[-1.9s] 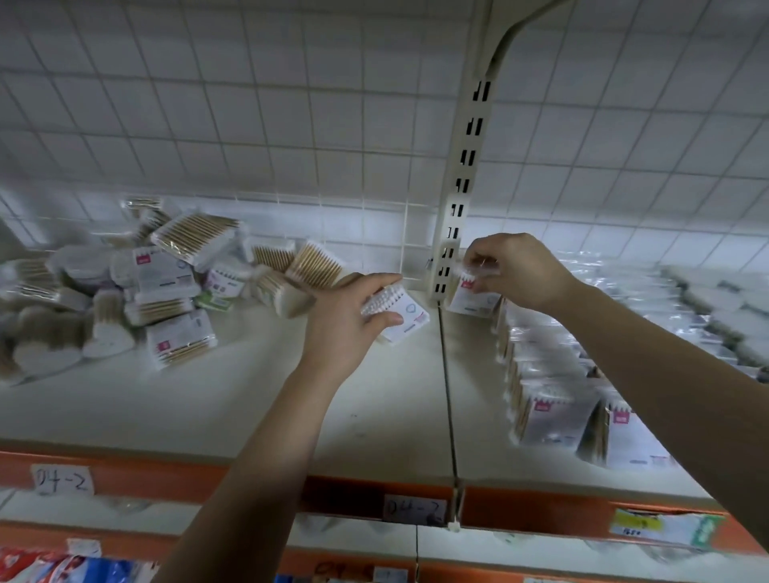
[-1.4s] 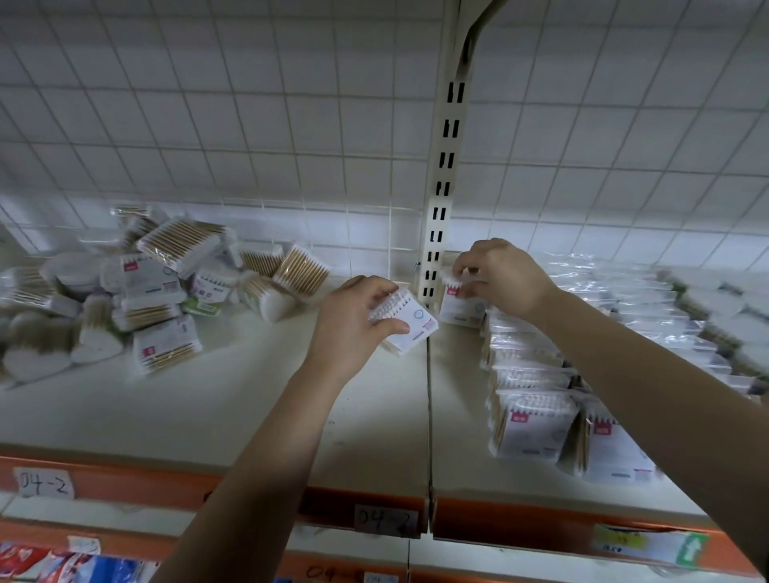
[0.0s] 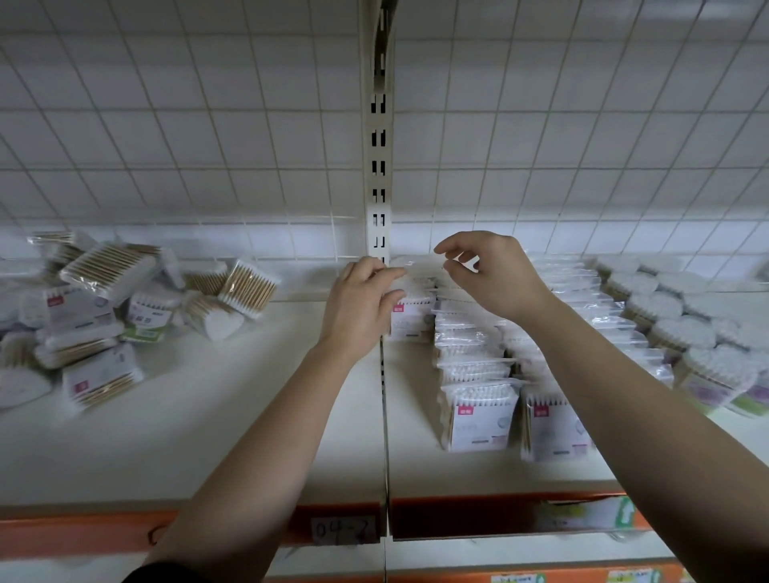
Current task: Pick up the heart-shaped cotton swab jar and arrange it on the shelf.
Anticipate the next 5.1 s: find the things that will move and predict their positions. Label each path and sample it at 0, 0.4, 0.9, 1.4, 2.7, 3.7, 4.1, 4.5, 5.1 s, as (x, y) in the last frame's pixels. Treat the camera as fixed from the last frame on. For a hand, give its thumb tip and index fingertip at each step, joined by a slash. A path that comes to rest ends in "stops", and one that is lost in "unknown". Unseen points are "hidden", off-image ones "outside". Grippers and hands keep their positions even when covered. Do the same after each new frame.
cotton swab pack with pink logo: (109, 269) (109, 269) (109, 269) (106, 280) (207, 285) (399, 325) (410, 327) (417, 321) hidden
cotton swab pack with pink logo: (75, 313) (75, 313) (75, 313) (75, 313) (106, 330) (348, 323) (358, 326) (400, 340) (412, 335)
left hand: (398, 289)/(400, 271) (276, 292)/(280, 285) (73, 333)/(79, 326) (39, 345)/(42, 333) (97, 347)/(75, 301) (334, 320)/(336, 297) (349, 323)/(354, 300) (394, 336)/(393, 317) (407, 326)/(393, 299)
right hand: (449, 262)/(435, 253) (347, 265)/(332, 256) (186, 307)/(177, 301) (112, 314)/(101, 281) (200, 278)/(207, 265) (399, 322)/(402, 302) (411, 319)/(413, 303) (423, 276)/(422, 282) (418, 269)/(414, 277)

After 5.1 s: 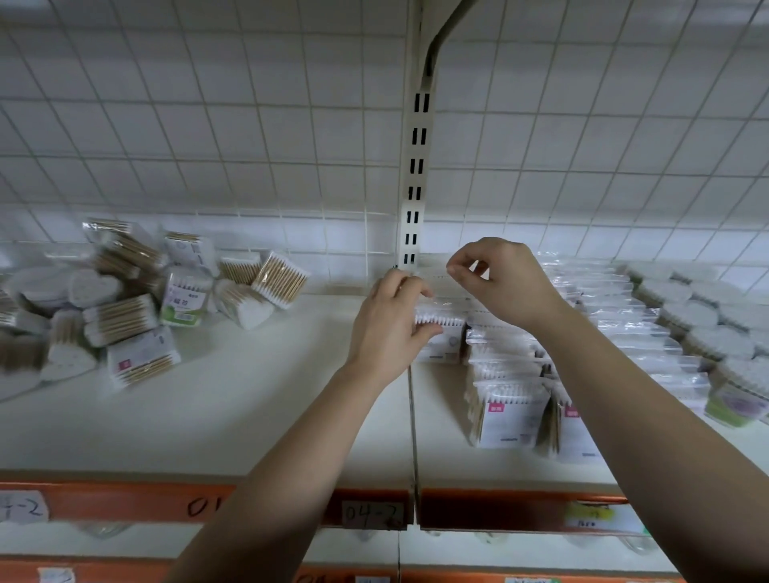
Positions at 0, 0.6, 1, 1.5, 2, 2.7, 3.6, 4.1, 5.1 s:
cotton swab pack with pink logo: (142, 357) (142, 357) (142, 357) (136, 362) (138, 371) (168, 349) (184, 303) (322, 317) (437, 347)
heart-shaped cotton swab jar: (67, 347) (67, 347) (67, 347) (67, 347) (67, 347) (67, 341) (56, 343) (200, 324) (337, 312)
left hand: (437, 322)/(425, 296) (189, 327)/(188, 314) (77, 345)/(83, 337) (53, 340)/(66, 336) (54, 342)/(64, 337) (92, 351)/(66, 328) (72, 351)/(25, 296) (211, 329)/(199, 293) (358, 323)/(338, 278)
right hand: (452, 267)/(447, 274) (267, 296)/(260, 296) (164, 332)/(158, 328) (150, 360)/(146, 357) (145, 375)/(166, 368) (158, 361)/(147, 310) (185, 306)/(188, 265) (311, 302)/(337, 289) (436, 335)/(435, 310)

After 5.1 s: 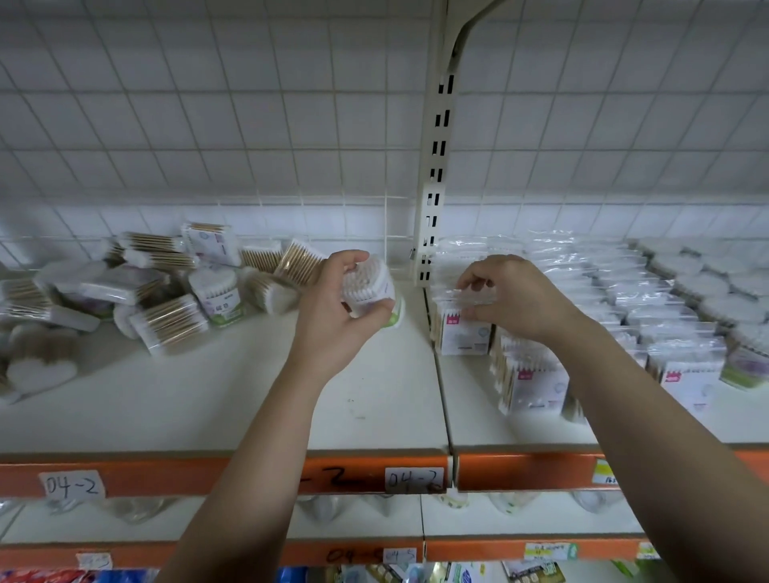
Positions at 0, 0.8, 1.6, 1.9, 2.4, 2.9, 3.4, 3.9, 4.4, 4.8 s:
heart-shaped cotton swab jar: (371, 291) (744, 280) outside outside outside hidden hidden hidden hidden hidden
left hand: (392, 301)/(370, 258) (759, 295)/(738, 228) outside outside outside (655, 298)/(621, 276) (352, 309)/(339, 292) (181, 323)/(180, 306) (161, 324)/(144, 311) (168, 356)/(150, 313)
right hand: (462, 312)/(460, 289) outside/(766, 265) outside outside outside (655, 261)/(644, 252) (393, 271)/(383, 265) (276, 292)/(264, 286) (220, 303)/(207, 274) (211, 316)/(217, 293)

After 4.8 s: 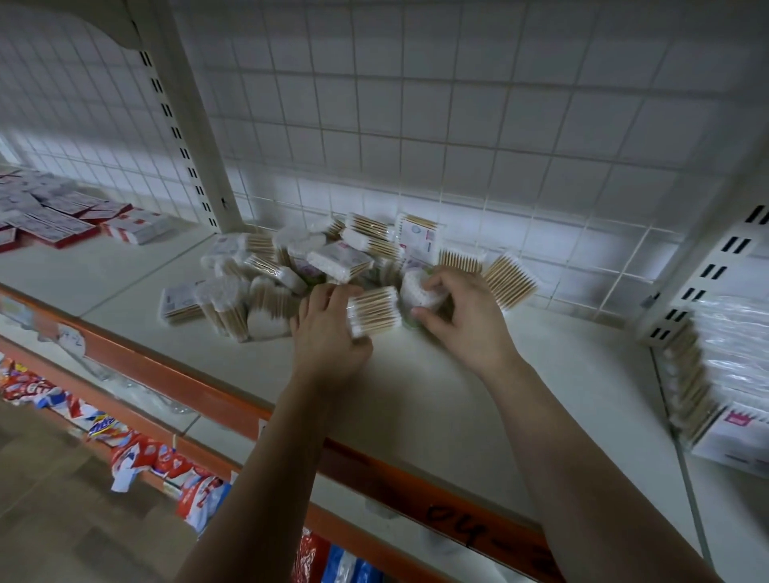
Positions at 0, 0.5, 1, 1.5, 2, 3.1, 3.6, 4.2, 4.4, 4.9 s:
heart-shaped cotton swab jar: (374, 311) (387, 319) (511, 303) outside outside hidden outside outside outside outside
heart-shaped cotton swab jar: (423, 295) (461, 284) (607, 282) outside outside outside outside stops
left hand: (365, 341)/(356, 294) (397, 318)/(386, 299) (517, 314)/(498, 269) outside outside unknown
right hand: (416, 315)/(426, 293) (456, 295)/(466, 263) (604, 292)/(618, 251) outside unknown

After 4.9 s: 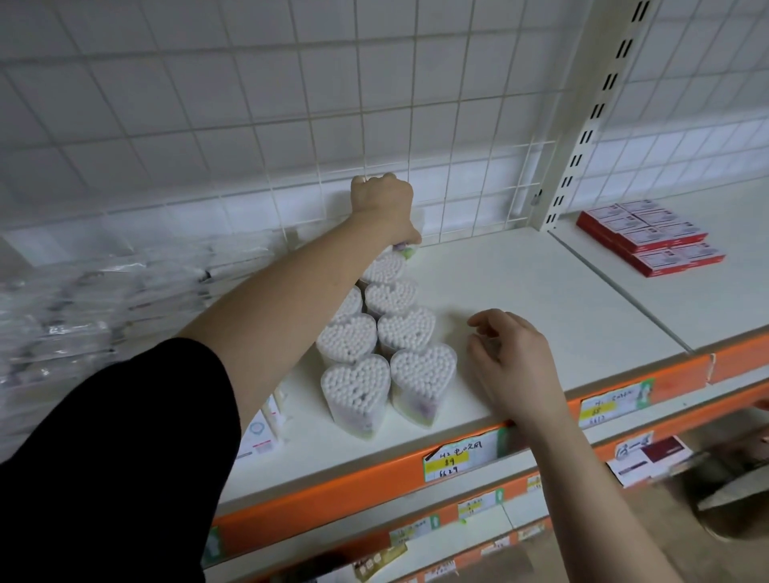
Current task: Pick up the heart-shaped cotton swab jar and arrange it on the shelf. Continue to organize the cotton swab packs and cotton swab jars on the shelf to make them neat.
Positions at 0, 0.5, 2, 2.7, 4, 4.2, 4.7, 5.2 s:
left hand: (406, 242)/(396, 221) (420, 189)/(399, 169) outside outside outside outside outside outside
right hand: (478, 339)/(472, 326) (475, 304)/(465, 292) outside outside outside outside outside outside

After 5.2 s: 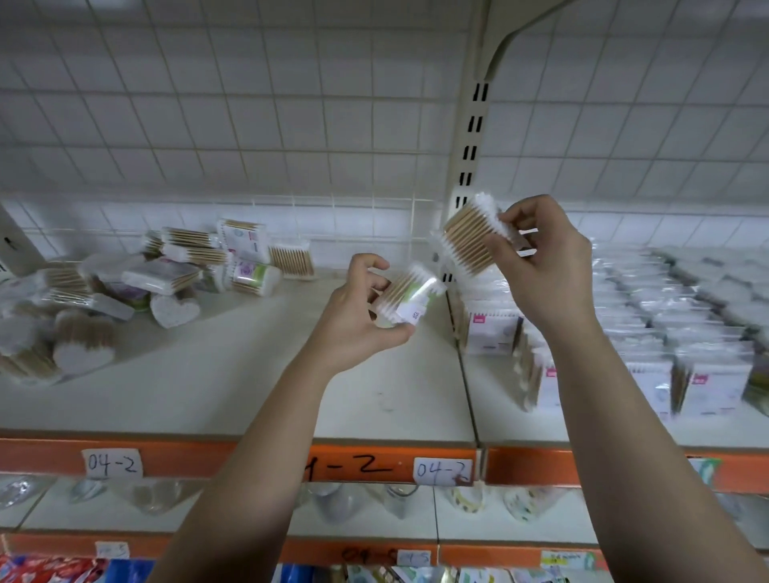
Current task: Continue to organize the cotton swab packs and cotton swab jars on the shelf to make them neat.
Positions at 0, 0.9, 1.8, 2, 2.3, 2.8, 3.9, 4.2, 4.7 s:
heart-shaped cotton swab jar: (407, 296) (430, 308) (404, 315) (402, 312) (398, 307) (402, 288) (692, 248) outside outside
cotton swab pack with pink logo: (475, 234) (527, 287) (513, 308) (502, 302) (498, 315) (491, 325) (493, 339) (493, 339) hidden
left hand: (415, 329)/(393, 274) (419, 317)/(418, 285) (416, 325)/(411, 294) (416, 327)/(396, 281) (412, 322)/(399, 266) (415, 302)/(400, 251) (708, 263)/(705, 196) outside outside
right hand: (498, 236)/(509, 220) (551, 288)/(541, 269) (507, 313)/(523, 282) (507, 314)/(498, 264) (497, 321)/(517, 290) (490, 334)/(509, 309) (759, 312)/(748, 301) outside outside

